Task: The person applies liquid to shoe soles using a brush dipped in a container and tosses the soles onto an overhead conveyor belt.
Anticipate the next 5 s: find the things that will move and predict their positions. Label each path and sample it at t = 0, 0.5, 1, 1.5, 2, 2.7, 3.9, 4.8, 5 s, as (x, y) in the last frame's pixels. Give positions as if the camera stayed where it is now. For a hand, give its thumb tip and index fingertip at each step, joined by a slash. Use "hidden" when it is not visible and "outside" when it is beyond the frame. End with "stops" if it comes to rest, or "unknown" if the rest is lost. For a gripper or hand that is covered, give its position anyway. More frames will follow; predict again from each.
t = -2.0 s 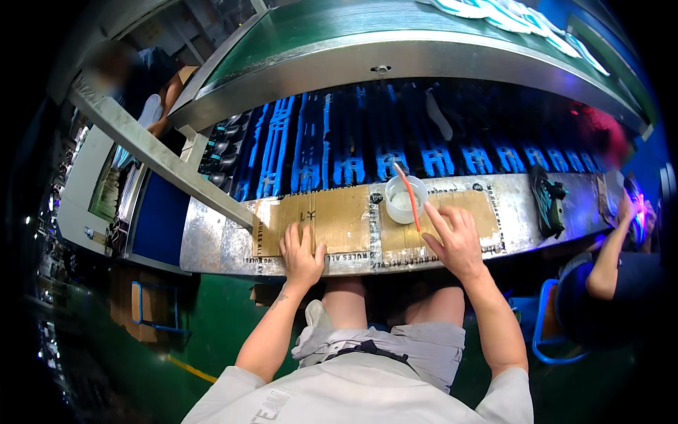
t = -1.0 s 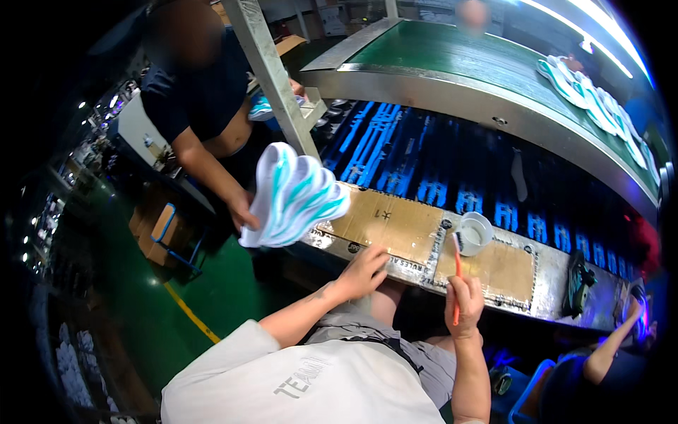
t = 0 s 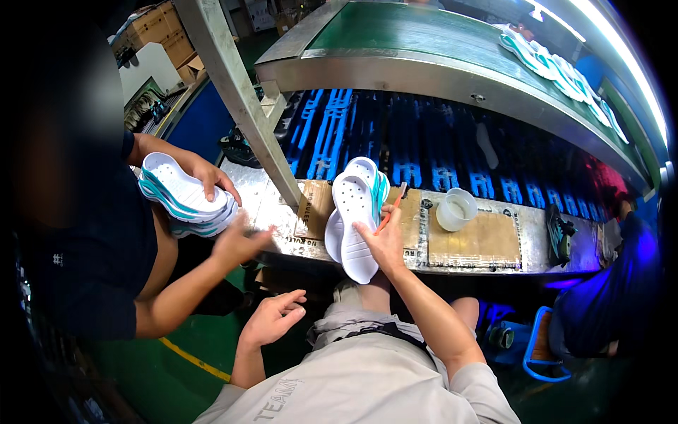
orange-handled brush: (391, 210) (388, 208) (391, 199) (388, 195) (421, 203) (401, 197) (438, 285) (439, 290) (441, 284)
white and teal shoe sole: (356, 227) (359, 228) (355, 217) (353, 209) (384, 217) (361, 220) (347, 215) (368, 292) (367, 314)
white and teal shoe sole: hidden hidden (297, 201) (312, 201) (307, 202) (313, 213) stops
left hand: (304, 314)/(304, 293) (306, 292)/(307, 272) (273, 248)/(269, 231) (309, 221)/(294, 195) (312, 219)/(288, 194) (328, 230)/(346, 217) (357, 259)/(364, 207) (353, 262)/(392, 289) (361, 280)/(391, 316)
right hand: (357, 226)/(386, 209) (360, 227)/(381, 210) (362, 212)/(378, 203) (362, 203)/(379, 196) (392, 211)/(408, 205) (372, 211)/(386, 202) (436, 293)/(432, 286) (439, 298)/(428, 289) (442, 291)/(429, 283)

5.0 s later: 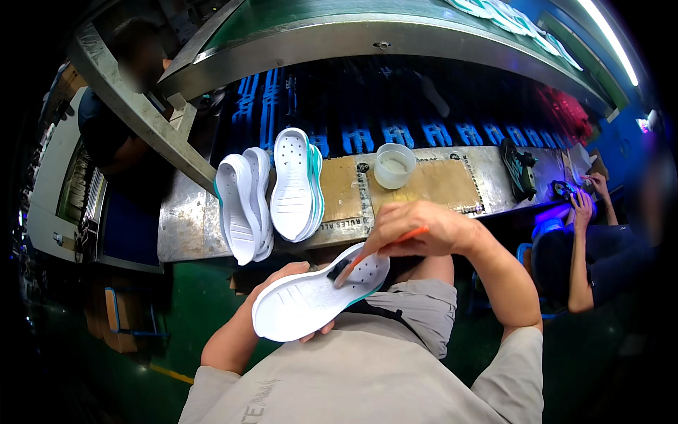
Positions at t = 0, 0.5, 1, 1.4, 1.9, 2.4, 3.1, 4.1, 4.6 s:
orange-handled brush: (376, 251) (396, 232) (476, 222) (450, 231) (422, 176) (408, 160) (395, 207) (382, 266) (370, 233)
white and teal shoe sole: (318, 295) (322, 264) (355, 115) outside outside hidden hidden hidden hidden
white and teal shoe sole: (236, 208) (236, 208) (236, 208) (234, 205) (233, 202) (273, 246) (315, 277) (290, 194) (307, 198)
left hand: (304, 262)/(344, 291) (298, 245)/(339, 258) (313, 77)/(375, 86) (278, 108)/(274, 88) (244, 207)/(218, 200) (271, 241)/(274, 220) (296, 247)/(335, 253) (268, 201)/(278, 154) (299, 227)/(272, 176)
right hand: (384, 256)/(366, 251) (402, 236)/(394, 230) (486, 227)/(477, 220) (456, 232)/(449, 227) (425, 177)/(422, 175) (409, 155)/(411, 155) (401, 212)/(393, 206) (383, 275)/(379, 266) (380, 226)/(362, 234)

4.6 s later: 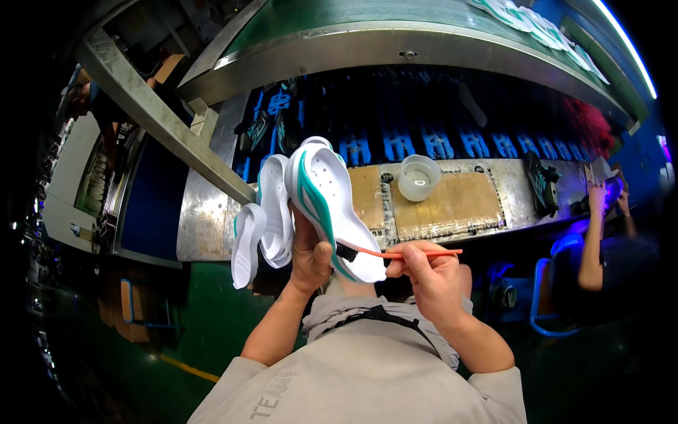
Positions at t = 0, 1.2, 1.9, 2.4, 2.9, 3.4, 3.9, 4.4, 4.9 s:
orange-handled brush: (397, 254) (454, 224) (428, 166) (448, 179) (403, 212) (394, 270) (380, 273) (418, 228) (437, 251)
white and teal shoe sole: (334, 214) outside outside outside hidden hidden hidden hidden hidden
white and teal shoe sole: (248, 245) (246, 246) (221, 266) (308, 275) (328, 288) (316, 226) (307, 213) (336, 223) outside
left hand: (325, 246)/(298, 189) (249, 224)/(225, 203) (205, 259)/(224, 238) (276, 252)/(327, 253) (314, 255)/(358, 275) (283, 223)/(319, 201) (287, 233)/(297, 193) (303, 215)/(330, 184) outside
right hand: (407, 248)/(388, 254) (462, 225)/(454, 223) (432, 162)/(435, 162) (449, 181)/(441, 177) (409, 216)/(400, 212) (398, 275)/(393, 267) (387, 266)/(373, 272) (436, 227)/(417, 227) (451, 250)/(437, 247)

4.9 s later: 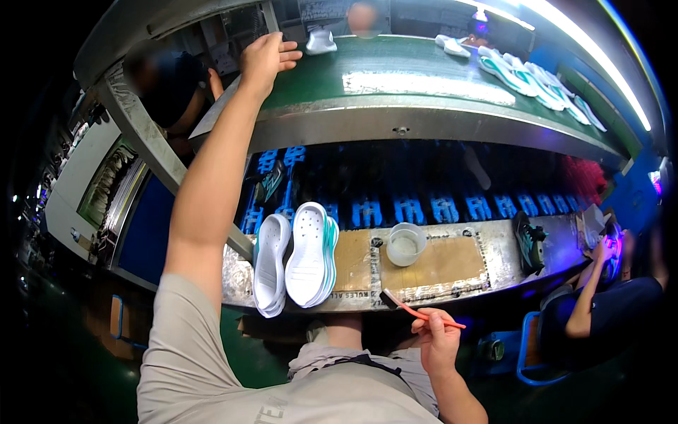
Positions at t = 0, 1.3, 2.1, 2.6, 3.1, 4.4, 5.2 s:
orange-handled brush: (422, 314) (425, 236) (371, 275) (351, 338) (348, 329) (429, 296) (418, 231)
white and teal shoe sole: (271, 262) (254, 283) (297, 333) (293, 281) (282, 264) (306, 50) (306, 50)
white and teal shoe sole: hidden (250, 274) (250, 274) (250, 274) (250, 274) (250, 274) (265, 270)
left hand: (271, 41)/(277, 44) (234, 283)/(265, 257) (281, 309)/(322, 320) (264, 267)/(300, 263) (265, 275)/(271, 243) (250, 116)/(256, 109) (262, 270)/(259, 266)
right hand: (434, 313)/(422, 311) (433, 236)/(432, 235) (377, 284)/(370, 275) (354, 347)/(351, 338) (350, 324)/(343, 325) (438, 296)/(432, 292) (414, 232)/(418, 231)

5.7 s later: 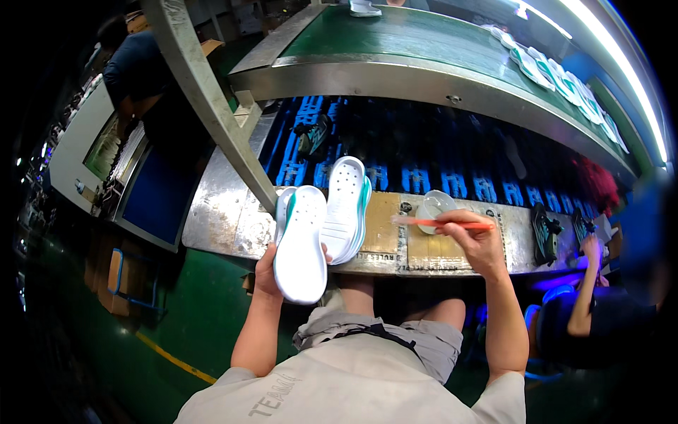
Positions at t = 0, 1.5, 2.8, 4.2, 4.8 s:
orange-handled brush: (441, 224) (397, 285) (463, 249) (400, 231) (395, 267)
white and teal shoe sole: (301, 245) (330, 211) (350, 9) (350, 9) hidden
white and teal shoe sole: (342, 208) (342, 208) (342, 208) (348, 224) (344, 210)
left hand: (270, 242)/(315, 230) (327, 250)/(309, 189) (340, 100)/(336, 91) (330, 242)/(345, 205) (340, 243)/(337, 196)
right hand: (446, 226)/(439, 220) (400, 280)/(390, 285) (474, 249)/(465, 247) (404, 244)/(402, 233) (401, 261)/(387, 265)

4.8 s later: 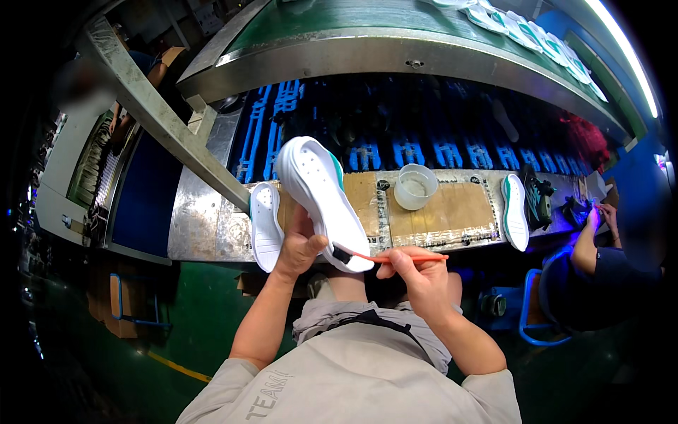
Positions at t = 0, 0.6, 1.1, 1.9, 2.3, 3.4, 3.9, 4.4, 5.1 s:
orange-handled brush: (388, 259) (388, 264) (412, 231) (487, 251) (470, 258) (428, 180) (371, 208) (375, 264) (382, 256)
white and teal shoe sole: (324, 204) (329, 274) (319, 276) (373, 186) outside outside hidden hidden hidden
white and teal shoe sole: hidden (311, 201) (311, 201) (311, 201) (311, 201) (297, 217) (314, 217) (290, 193) (323, 269)
left hand: (325, 241)/(316, 187) (325, 248)/(350, 264) (306, 251)/(341, 265) (343, 149)/(407, 163) (346, 78)/(358, 72) (277, 218)/(314, 202) (303, 238)/(330, 203) (294, 226)/(298, 180) (323, 237)/(349, 247)
right hand: (394, 253)/(379, 257) (394, 275)/(383, 262) (416, 243)/(412, 233) (495, 257)/(488, 248) (479, 261)/(472, 253) (429, 178)/(431, 177) (375, 220)/(371, 208) (377, 264)/(372, 262) (387, 265)/(377, 254)

